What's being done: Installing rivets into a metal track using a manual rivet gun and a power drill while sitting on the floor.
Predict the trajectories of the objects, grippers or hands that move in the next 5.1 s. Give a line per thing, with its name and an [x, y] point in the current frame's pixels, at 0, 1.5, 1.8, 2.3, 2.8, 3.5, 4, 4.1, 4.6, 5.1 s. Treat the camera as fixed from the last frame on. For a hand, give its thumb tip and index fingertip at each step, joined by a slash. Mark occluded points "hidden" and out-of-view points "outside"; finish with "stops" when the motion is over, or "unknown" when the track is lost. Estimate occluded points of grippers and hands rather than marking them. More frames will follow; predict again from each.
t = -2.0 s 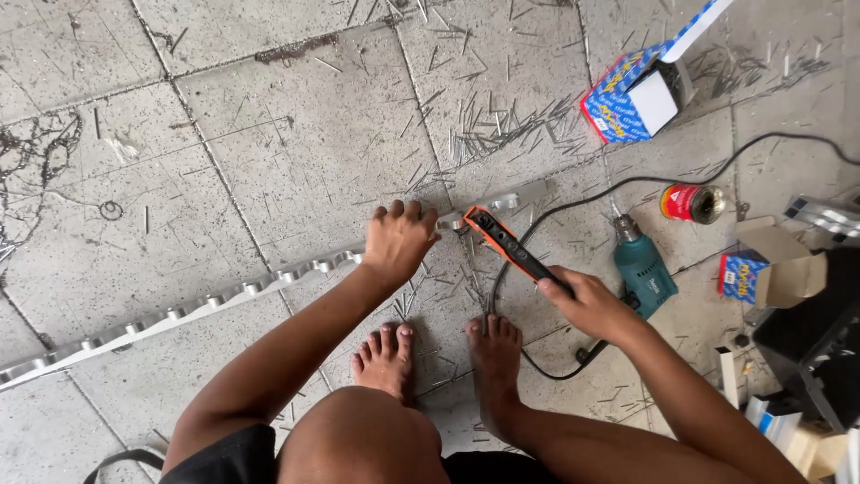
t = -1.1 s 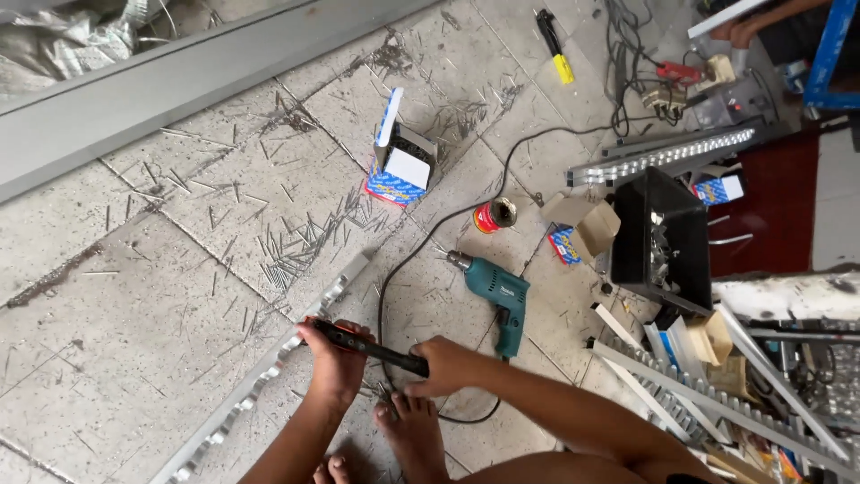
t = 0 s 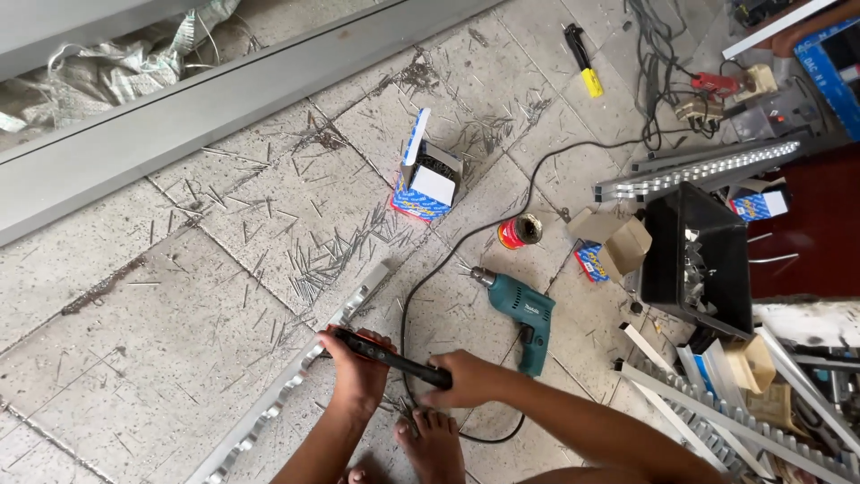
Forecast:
orange and black rivet gun: [386, 355] [393, 356] [392, 362] [393, 362] [393, 367] [378, 361] [379, 358] [374, 354] [431, 362] [461, 375]
long scalloped metal track: [285, 380] [285, 380] [285, 380] [285, 380] [285, 380] [285, 380] [285, 380] [285, 380] outside outside
left hand: [307, 335]/[363, 342] [326, 338]/[379, 337] [321, 337]/[378, 336] [332, 342]/[383, 343] [334, 335]/[383, 341] [328, 333]/[375, 334] [333, 326]/[382, 333] [334, 324]/[382, 330] [363, 418]/[338, 391] [337, 427]/[322, 383]
right hand: [431, 402]/[443, 391] [438, 388]/[451, 382] [437, 394]/[448, 388] [458, 400]/[447, 370] [459, 405]/[465, 385] [444, 388]/[449, 367] [423, 392]/[439, 384] [423, 380]/[442, 377] [484, 376]/[502, 380] [525, 403]/[522, 373]

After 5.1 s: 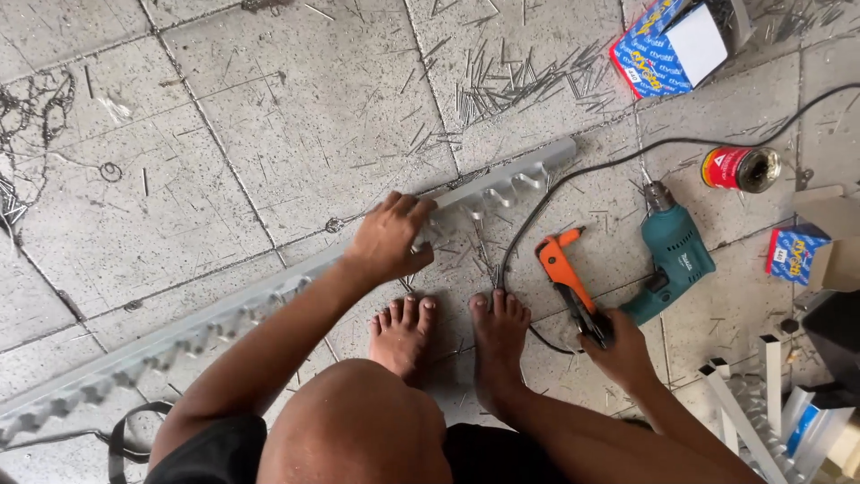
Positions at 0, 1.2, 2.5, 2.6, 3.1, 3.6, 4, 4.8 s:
orange and black rivet gun: [570, 285] [546, 262] stops
teal power drill: [676, 249] [709, 234] [498, 285] [495, 284] [521, 224] [505, 207] [509, 206] [508, 217]
long scalloped metal track: [282, 286] [253, 282] [216, 296] [216, 296] [211, 274] [222, 243] stops
left hand: [424, 247]/[433, 201] [422, 223]/[423, 199] [419, 224]/[423, 195] [419, 225]/[423, 197] [413, 205]/[429, 180] [424, 179]/[427, 159] [427, 170]/[424, 158] [429, 164]/[424, 158]
right hand: [584, 342]/[601, 319] [723, 286]/[764, 254] [564, 308]/[494, 260] [566, 305]/[491, 258] [595, 257]/[538, 186] [573, 227]/[513, 161] [574, 231]/[522, 168] [576, 244]/[528, 180]

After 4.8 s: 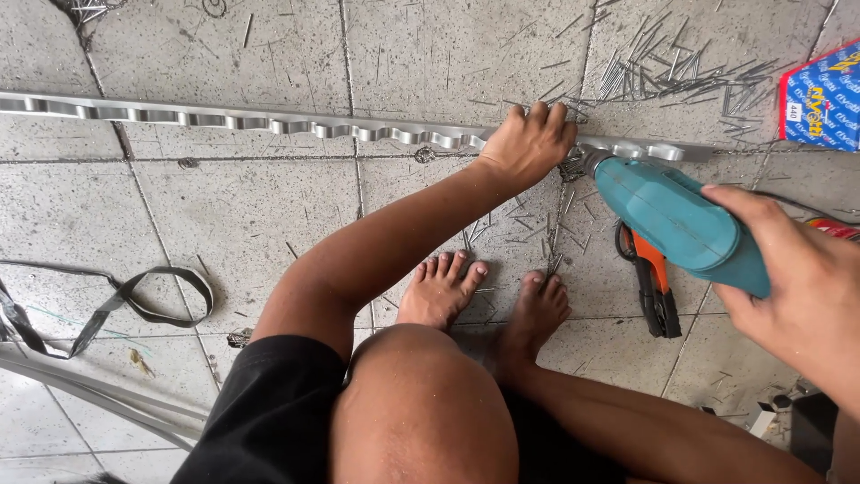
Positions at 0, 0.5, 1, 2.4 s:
left hand: [551, 131]/[548, 123] [541, 132]/[550, 119] [542, 128]/[552, 115] [531, 129]/[539, 113]
right hand: [731, 276]/[720, 187] [729, 290]/[714, 198] [726, 294]/[711, 198] [746, 268]/[730, 179]

